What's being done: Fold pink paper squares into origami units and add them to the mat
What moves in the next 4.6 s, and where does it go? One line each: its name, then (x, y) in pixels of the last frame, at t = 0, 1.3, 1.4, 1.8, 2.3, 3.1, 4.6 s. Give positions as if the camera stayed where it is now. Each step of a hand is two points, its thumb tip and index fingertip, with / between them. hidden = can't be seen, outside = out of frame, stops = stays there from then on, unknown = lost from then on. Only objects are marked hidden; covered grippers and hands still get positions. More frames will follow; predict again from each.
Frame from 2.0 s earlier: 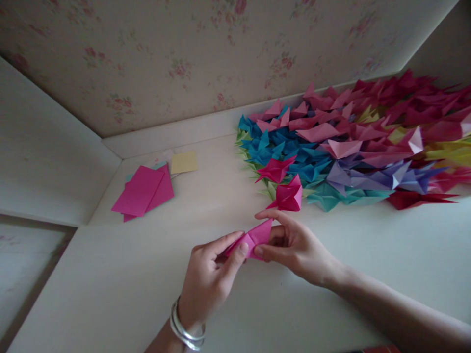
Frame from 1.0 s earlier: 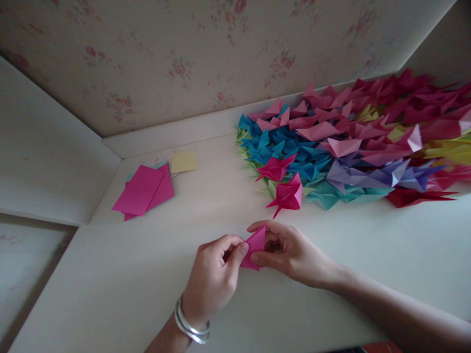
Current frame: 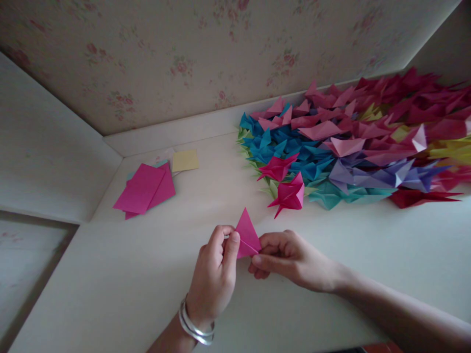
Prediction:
pink origami paper boat: (247, 237) (249, 235) (249, 236) (252, 240) (254, 242) (249, 254) (250, 260)
left hand: (237, 234)/(239, 241) (244, 236)/(245, 244) (244, 237)/(247, 247) (246, 236)/(253, 243) (247, 237)/(256, 243) (250, 251)/(251, 226) (239, 234)/(237, 229)
right hand: (250, 262)/(257, 271) (253, 243)/(246, 231) (254, 242)/(247, 235) (260, 233)/(252, 223) (262, 234)/(251, 222) (254, 242)/(243, 236) (266, 251)/(243, 246)

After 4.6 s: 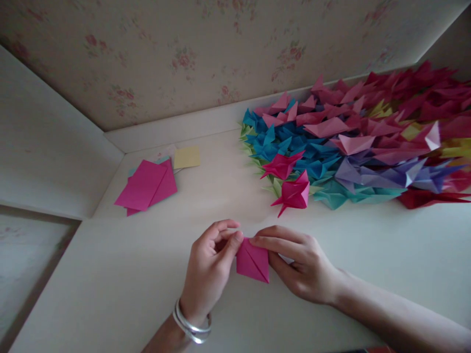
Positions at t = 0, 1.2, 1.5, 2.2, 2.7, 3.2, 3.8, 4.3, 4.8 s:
pink origami paper boat: (253, 260) (262, 241) (263, 243) (260, 241) (254, 245) (263, 251) (258, 245) stops
left hand: (242, 233)/(240, 228) (257, 256)/(263, 239) (250, 254)/(262, 241) (247, 242)/(251, 227) (249, 238)/(251, 227) (255, 243)/(261, 234) (251, 241)/(260, 237) (251, 239)/(260, 232) (249, 238)/(254, 233)
right hand: (269, 251)/(246, 245) (271, 243)/(261, 239) (271, 246)/(260, 239) (270, 237)/(272, 234) (260, 241)/(259, 233) (263, 233)/(256, 229) (265, 242)/(257, 249) (265, 235)/(258, 239) (269, 241)/(256, 238)

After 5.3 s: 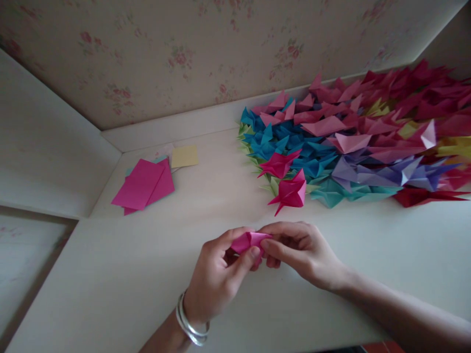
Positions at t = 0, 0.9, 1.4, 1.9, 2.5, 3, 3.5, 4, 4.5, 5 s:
pink origami paper boat: (250, 242) (252, 254) (257, 247) (260, 248) (260, 245) (262, 244) (261, 242) (249, 231) (257, 243) (258, 244)
left hand: (259, 250)/(259, 237) (262, 268)/(263, 230) (265, 255)/(260, 233) (261, 254)/(258, 228) (261, 250)/(257, 229) (264, 251)/(258, 226) (262, 248)/(256, 227) (243, 230)/(249, 223) (246, 246)/(248, 235) (245, 237)/(252, 233)
right hand: (260, 242)/(255, 248) (253, 249)/(254, 261) (258, 234)/(258, 247) (259, 230)/(258, 245) (264, 220)/(268, 242) (262, 223)/(257, 233) (263, 218)/(255, 214) (261, 229)/(248, 232) (271, 230)/(266, 232) (273, 236)/(266, 241)

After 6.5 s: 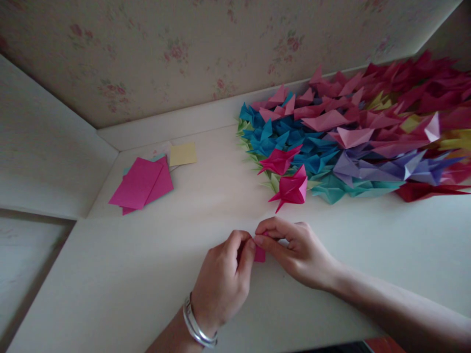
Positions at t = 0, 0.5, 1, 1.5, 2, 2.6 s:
pink origami paper boat: (258, 251) (263, 256) (264, 238) (254, 236) (258, 239) (258, 226)
left hand: (252, 245)/(257, 251) (260, 241)/(261, 260) (255, 247)/(263, 238) (241, 235)/(243, 232) (244, 237)/(252, 238) (239, 231)/(242, 231)
right hand: (258, 239)/(256, 239) (260, 232)/(258, 235) (267, 216)/(261, 227) (264, 236)/(257, 234) (263, 230)/(258, 237) (269, 213)/(265, 223)

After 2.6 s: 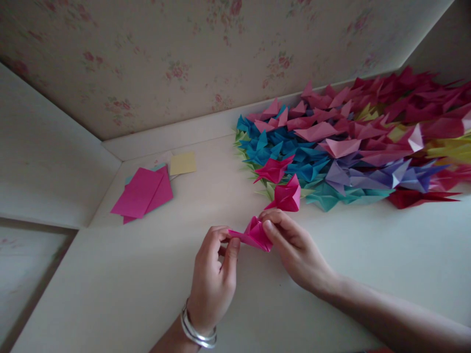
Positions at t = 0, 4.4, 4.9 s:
pink origami paper boat: (253, 234) (278, 135) (278, 135)
left hand: (236, 239)/(238, 239) (180, 165)/(179, 162) (135, 201)/(134, 200)

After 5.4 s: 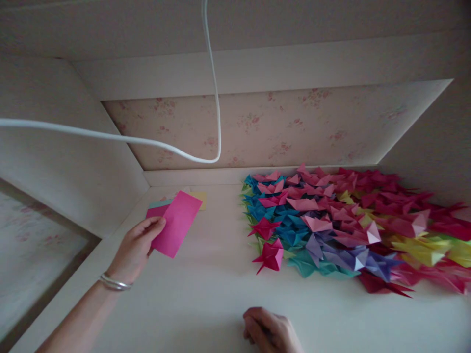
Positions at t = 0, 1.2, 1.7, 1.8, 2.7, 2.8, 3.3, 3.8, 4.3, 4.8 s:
creased pink paper square: (177, 225) (217, 267) (219, 260) (220, 254) (222, 278) (221, 279) (225, 271) (221, 273) (225, 264) (222, 288)
left hand: (167, 222)/(166, 222) (196, 255)/(195, 256) (196, 256)/(196, 259) (196, 256)/(196, 257) (220, 346)/(221, 263) (221, 339)/(221, 261) (211, 277)/(216, 273) (214, 276)/(216, 264) (215, 282)/(220, 286) (215, 279)/(224, 271)
right hand: (246, 317)/(242, 330) (235, 266)/(244, 287) (240, 263)/(242, 283) (240, 264)/(239, 281) (236, 282)/(227, 274) (237, 280)/(229, 270) (237, 285)/(239, 255) (235, 287)/(228, 283) (235, 277)/(231, 284) (234, 284)/(241, 303)

